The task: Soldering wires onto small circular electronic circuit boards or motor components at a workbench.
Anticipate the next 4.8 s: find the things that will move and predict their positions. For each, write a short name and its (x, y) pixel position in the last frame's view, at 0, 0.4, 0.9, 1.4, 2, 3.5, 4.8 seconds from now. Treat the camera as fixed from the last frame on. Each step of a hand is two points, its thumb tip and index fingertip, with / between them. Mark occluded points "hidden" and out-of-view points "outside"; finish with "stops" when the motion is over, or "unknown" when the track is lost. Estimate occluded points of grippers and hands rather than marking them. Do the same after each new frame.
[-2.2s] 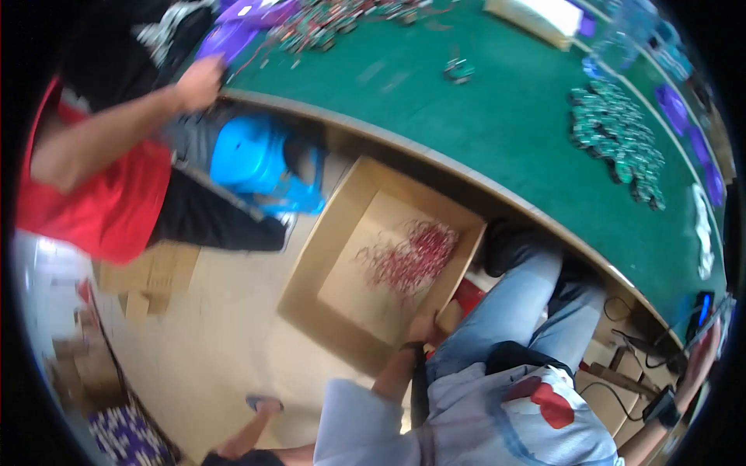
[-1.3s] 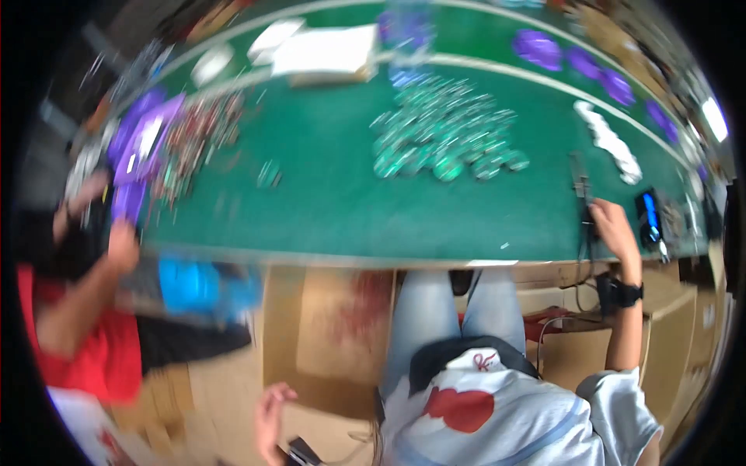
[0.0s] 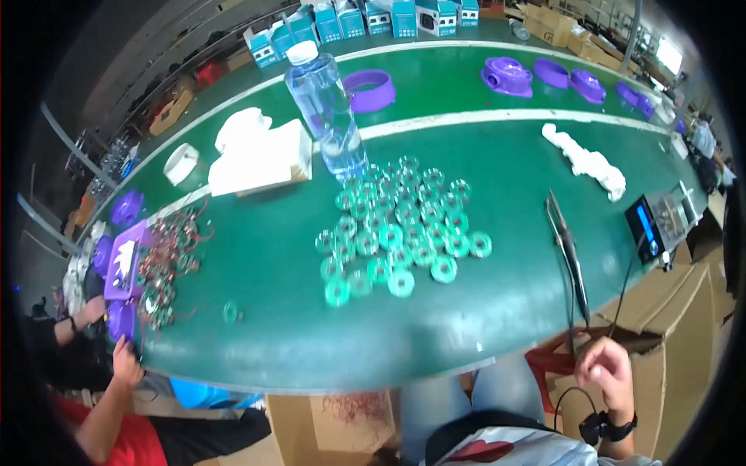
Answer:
large tangled pile of wired motor coils: (167, 262) (167, 262) (167, 262) (167, 262) (161, 259) (178, 262) (201, 268)
left hand: (194, 394)/(208, 393) (128, 347)/(140, 343) (349, 422)/(359, 421) (246, 458)/(231, 435) (172, 297)/(123, 283) (142, 242)/(136, 226) (178, 203)/(170, 190)
right hand: (591, 368)/(589, 366) (568, 325)/(556, 328) (601, 320)/(573, 292) (524, 306)/(529, 264) (587, 278)/(587, 268) (557, 236)/(558, 214) (586, 244)/(590, 218)

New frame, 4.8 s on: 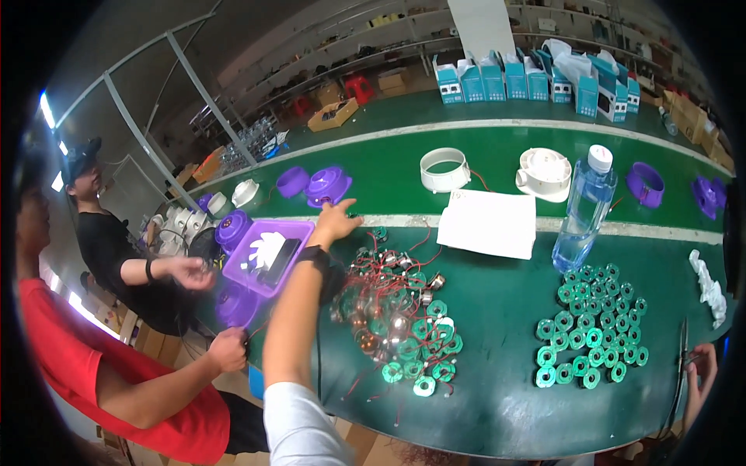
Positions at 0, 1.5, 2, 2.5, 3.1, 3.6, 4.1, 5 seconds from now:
left hand: (360, 221)/(349, 203) (314, 445)/(321, 435) unknown

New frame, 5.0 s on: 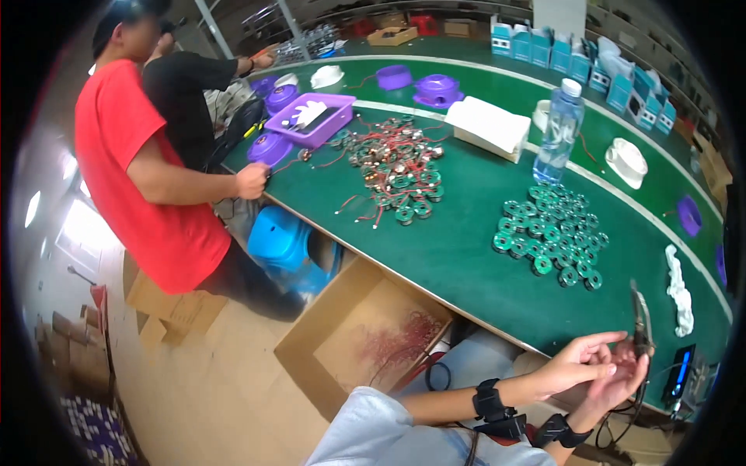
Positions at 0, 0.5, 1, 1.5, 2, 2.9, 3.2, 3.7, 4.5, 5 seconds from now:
soldering iron: (641, 336) (664, 355) (654, 352) (651, 375) (657, 380) (651, 382) (645, 383) (625, 392) (631, 404) (635, 396)
small bunch of wired green motor coils: hidden hidden hidden hidden (407, 204) (552, 278) (554, 311) stops
left hand: (609, 364)/(620, 339) (358, 217)/(361, 208) (400, 206)/(380, 171) (408, 195)/(390, 177) (420, 181)/(411, 181) (571, 238)/(563, 241) (569, 287)/(561, 288) (537, 305)/(550, 269) (552, 353)/(552, 347) (583, 296)/(582, 293)
right hand: (643, 358)/(637, 346) (659, 381)/(660, 371) (654, 380)/(652, 375) (650, 399)/(649, 393) (655, 402)/(653, 392) (649, 406)/(649, 401) (645, 403)/(645, 399) (629, 415)/(629, 409) (631, 426)/(632, 423) (636, 415)/(637, 409)

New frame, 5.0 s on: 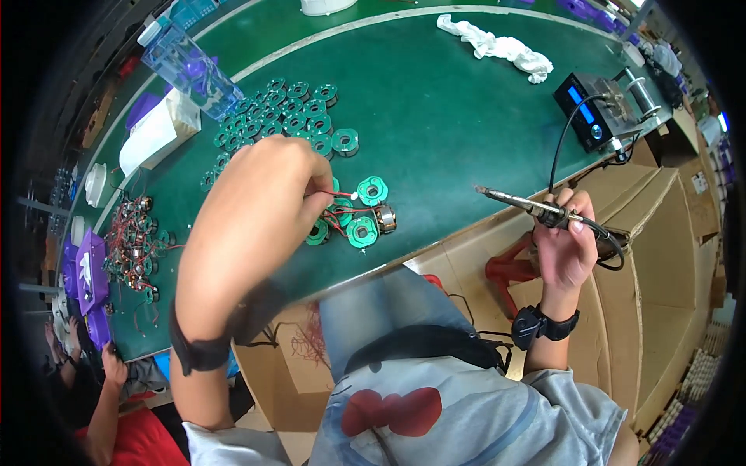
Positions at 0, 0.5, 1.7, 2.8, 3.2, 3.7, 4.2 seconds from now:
soldering iron: (548, 214) (551, 213) (478, 202) (455, 206) (456, 207) (457, 206) (471, 207)
round green motor coil: (372, 190) (376, 179) (341, 146) stops
red and black wire with white plug: hidden hidden (359, 149) (347, 153) stops
left hand: (318, 191)/(315, 189) (358, 165)/(342, 159) (325, 130)/(313, 139) (322, 134)/(308, 145) (319, 134)/(309, 143) (323, 133)/(312, 135) (320, 126)/(313, 128)
right hand: (576, 224)/(571, 213) (577, 222)/(572, 212) (496, 209)/(504, 201) (475, 217)/(481, 204) (476, 217)/(481, 204) (478, 217)/(482, 203) (490, 215)/(497, 204)

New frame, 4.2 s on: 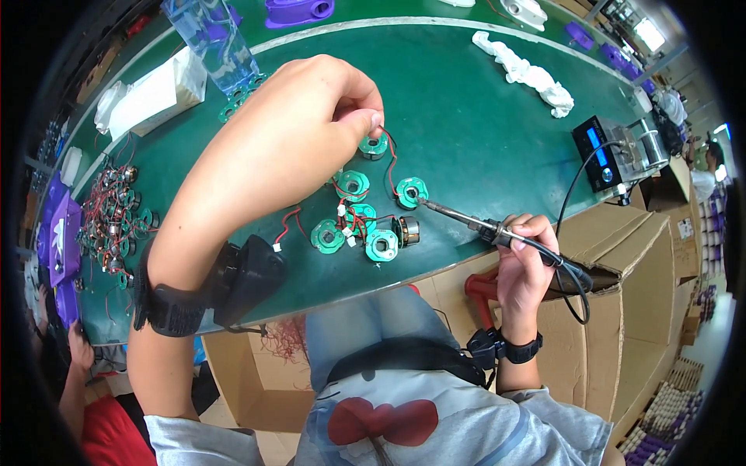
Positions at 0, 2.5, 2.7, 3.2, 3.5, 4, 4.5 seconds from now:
soldering iron: (494, 232) (524, 232) (541, 234) (552, 240) (563, 236) (557, 263) (466, 288)
red and black wire with white plug: (393, 155) (393, 155) (419, 132) (299, 18) (195, 381) hidden hidden
left hand: (375, 119)/(362, 120) (382, 108)/(367, 117) (394, 88)/(384, 99) (174, 31)/(198, 22) (169, 374)/(170, 382) (245, 308)/(227, 276) (258, 196)/(264, 189)
right hand: (511, 243)/(520, 233) (536, 247)/(545, 238) (555, 252)/(563, 244) (572, 260)/(575, 254) (581, 256)/(581, 249) (577, 286)/(580, 276) (485, 305)/(497, 287)

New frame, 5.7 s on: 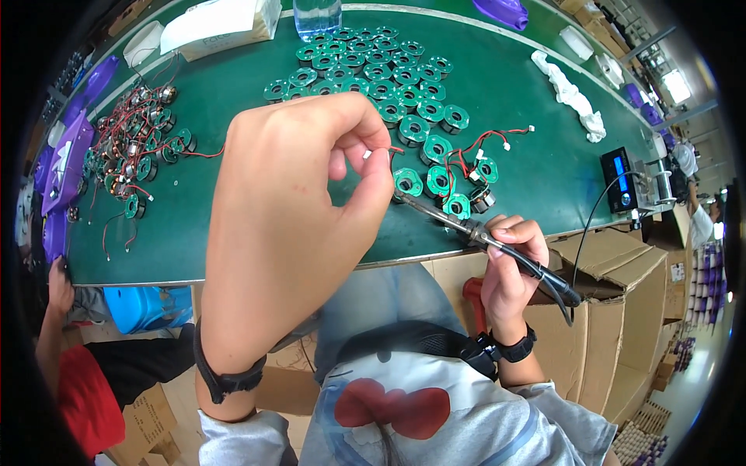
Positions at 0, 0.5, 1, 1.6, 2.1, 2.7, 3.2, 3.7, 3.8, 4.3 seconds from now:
soldering iron: (478, 233) (476, 235) (481, 230) (479, 230) (481, 230) (555, 253) (535, 256) (529, 250) (532, 247) hidden
red and black wire with white plug: (394, 153) (390, 150) (381, 155) (374, 156) (364, 161) (226, 345) hidden hidden hidden hidden
left hand: (368, 149)/(373, 149) (365, 147)/(369, 144) (342, 155)/(347, 155) (344, 154)/(347, 148) (336, 156)/(339, 151) (212, 350)/(208, 340) (419, 183)/(416, 158) (459, 183)/(468, 163) (452, 182)/(466, 167) (447, 173)/(445, 167)
right hand: (490, 246)/(501, 239) (488, 247)/(500, 240) (492, 245)/(505, 236) (491, 243)/(503, 234) (495, 244)/(502, 235) (576, 266)/(576, 256) (554, 267)/(560, 260) (545, 263)/(552, 255) (547, 259)/(554, 252) unknown

